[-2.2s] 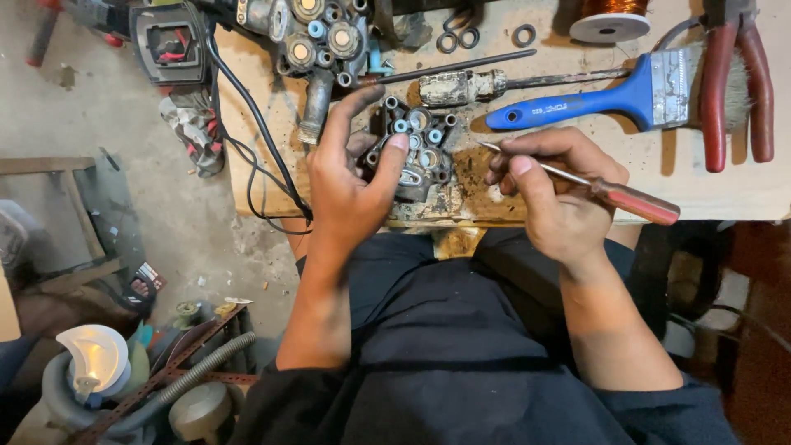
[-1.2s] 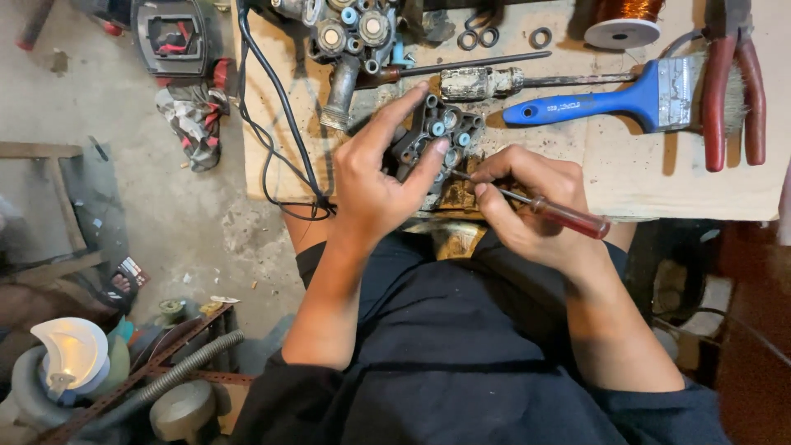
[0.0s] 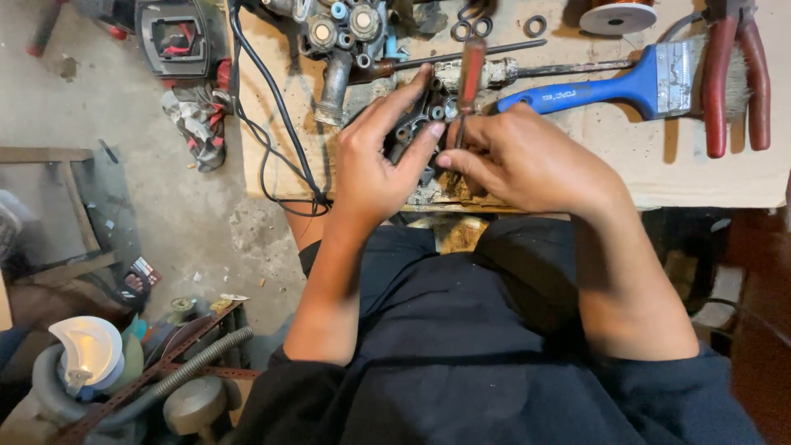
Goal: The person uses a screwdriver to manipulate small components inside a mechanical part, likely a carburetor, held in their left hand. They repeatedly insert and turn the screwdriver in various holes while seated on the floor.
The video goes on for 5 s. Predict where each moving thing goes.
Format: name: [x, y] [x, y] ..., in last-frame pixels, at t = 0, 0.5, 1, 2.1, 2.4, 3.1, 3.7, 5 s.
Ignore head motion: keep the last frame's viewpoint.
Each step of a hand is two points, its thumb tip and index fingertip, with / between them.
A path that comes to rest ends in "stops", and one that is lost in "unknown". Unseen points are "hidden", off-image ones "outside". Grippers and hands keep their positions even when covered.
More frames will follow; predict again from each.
small red-handled screwdriver: [465, 109] [539, 211] [524, 191] [521, 188] [517, 190] [516, 198] [512, 202] [508, 212]
left hand: [435, 126]/[423, 72] [423, 126]/[393, 72] [425, 126]/[398, 77] [425, 121]/[395, 72] [425, 122]/[396, 74] stops
right hand: [439, 162]/[473, 171] [483, 187]/[481, 176] [472, 172]/[477, 167] [468, 169]/[477, 169] [466, 173]/[477, 177] [465, 176]/[472, 175] [462, 174]/[469, 180] [461, 184]/[481, 189]

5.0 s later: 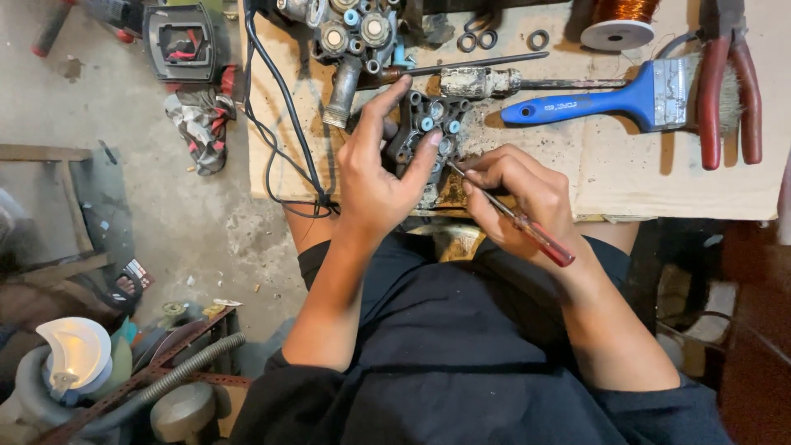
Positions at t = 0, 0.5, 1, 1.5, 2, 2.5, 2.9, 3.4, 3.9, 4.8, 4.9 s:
small red-handled screwdriver: [510, 215] [492, 225] [520, 186] [531, 200] [495, 220] [526, 140] [530, 131] [525, 110] [551, 186] [505, 222] [500, 224]
left hand: [435, 135]/[404, 84] [422, 128]/[394, 87] [420, 121]/[393, 85] [422, 125]/[394, 82] [427, 129]/[398, 88] [434, 131]/[407, 76] [432, 125]/[412, 70] [433, 126]/[422, 75] [438, 135]/[410, 76] [441, 143]/[417, 87] [438, 144]/[415, 87]
right hand: [466, 187]/[485, 192] [460, 184]/[471, 189] [466, 167]/[476, 179] [479, 170]/[492, 180] [463, 181]/[469, 183] [461, 146]/[483, 163] [465, 140]/[481, 155] [469, 126]/[480, 153] [485, 181]/[488, 167] [465, 186]/[470, 189] [465, 186]/[470, 191]

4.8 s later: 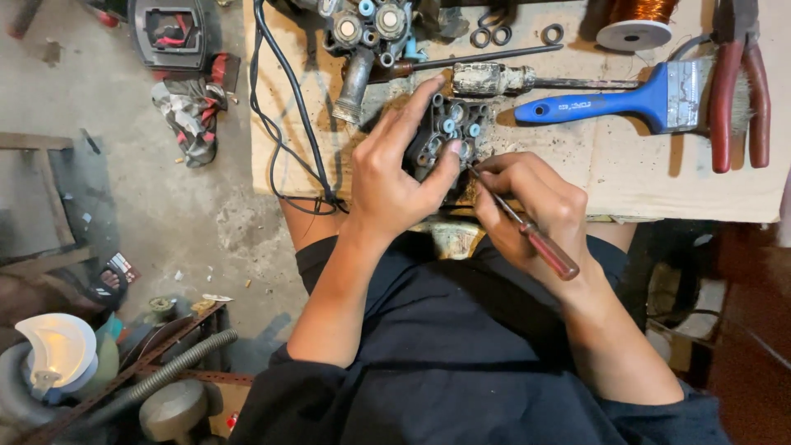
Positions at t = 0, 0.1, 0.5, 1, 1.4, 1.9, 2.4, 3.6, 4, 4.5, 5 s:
small red-handled screwdriver: [522, 222] [516, 224] [502, 235] [524, 224] [519, 222] [519, 227] [530, 217] [526, 220] [530, 218] [516, 221] [514, 220]
right hand: [481, 185]/[487, 188] [481, 185]/[486, 190] [483, 187]/[486, 195] [484, 185]/[498, 196] [481, 184]/[490, 188] [485, 185]/[496, 190] [488, 176]/[504, 190] [488, 179]/[506, 195] [492, 174]/[504, 187] stops

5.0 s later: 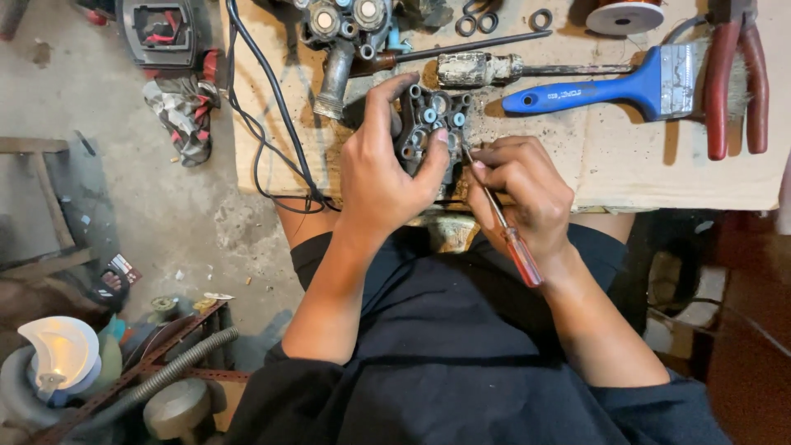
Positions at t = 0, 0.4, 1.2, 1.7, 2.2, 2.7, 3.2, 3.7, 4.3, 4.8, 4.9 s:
small red-handled screwdriver: [499, 215] [511, 219] [524, 214] [555, 193] [551, 203] [555, 206] [556, 200] [553, 202] [552, 204] [550, 209] [545, 215]
grey metal valve housing with blue inserts: [433, 132] [437, 131] [442, 129] [448, 132] [453, 133] [452, 133] [453, 133] [454, 132] [453, 132] [446, 138] [446, 140]
left hand: [440, 131]/[412, 85] [442, 130]/[419, 67] [443, 130]/[425, 63] [445, 133]/[441, 80] stops
right hand: [473, 169]/[485, 185] [476, 168]/[488, 181] [475, 174]/[491, 186] [493, 162]/[504, 165] [492, 166]/[511, 179] [498, 169]/[511, 179] [494, 164]/[509, 175] [496, 166]/[515, 182] [494, 165]/[515, 185] [490, 171]/[506, 185] [483, 183]/[501, 195]

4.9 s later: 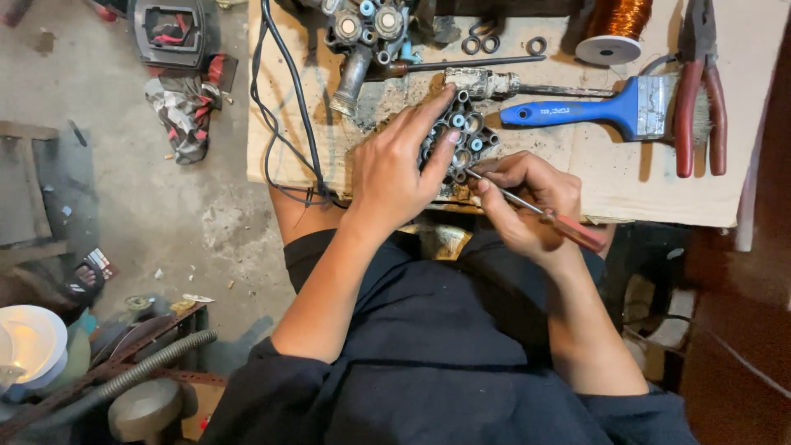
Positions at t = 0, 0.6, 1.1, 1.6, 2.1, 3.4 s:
left hand: [454, 134]/[450, 86] [451, 137]/[448, 91] [451, 135]/[446, 91] [452, 136]/[447, 91] [454, 136]/[449, 91] [473, 173]/[429, 93]
right hand: [482, 179]/[498, 191] [486, 179]/[498, 195] [485, 175]/[494, 185] [488, 170]/[498, 183] [483, 174]/[493, 186] [512, 171]/[506, 152]

